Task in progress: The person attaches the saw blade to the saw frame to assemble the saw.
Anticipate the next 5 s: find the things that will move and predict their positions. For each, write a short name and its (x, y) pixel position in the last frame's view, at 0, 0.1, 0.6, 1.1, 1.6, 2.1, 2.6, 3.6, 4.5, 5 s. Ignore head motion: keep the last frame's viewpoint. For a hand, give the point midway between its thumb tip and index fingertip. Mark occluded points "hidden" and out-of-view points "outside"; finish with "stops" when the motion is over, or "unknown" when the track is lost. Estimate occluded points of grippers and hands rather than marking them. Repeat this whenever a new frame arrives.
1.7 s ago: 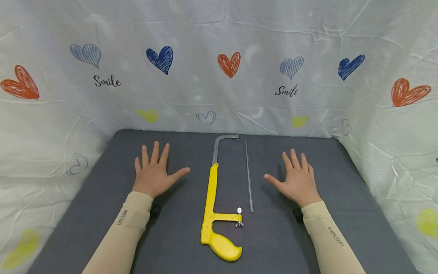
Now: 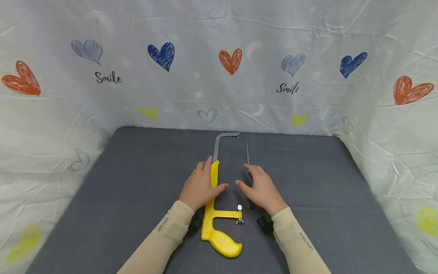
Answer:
left hand: (206, 169) (205, 170) (204, 172) (204, 175) stops
right hand: (227, 172) (228, 172) (232, 173) (236, 183) (236, 188) (236, 188) (235, 187) (237, 182) (230, 181) (229, 181)

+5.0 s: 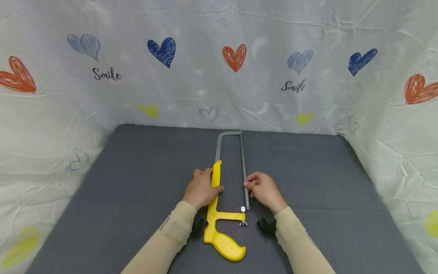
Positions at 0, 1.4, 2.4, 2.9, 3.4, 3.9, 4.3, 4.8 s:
right hand: (232, 181) (231, 182) (229, 183) (229, 184) (231, 189) (228, 216) (230, 217) (231, 220)

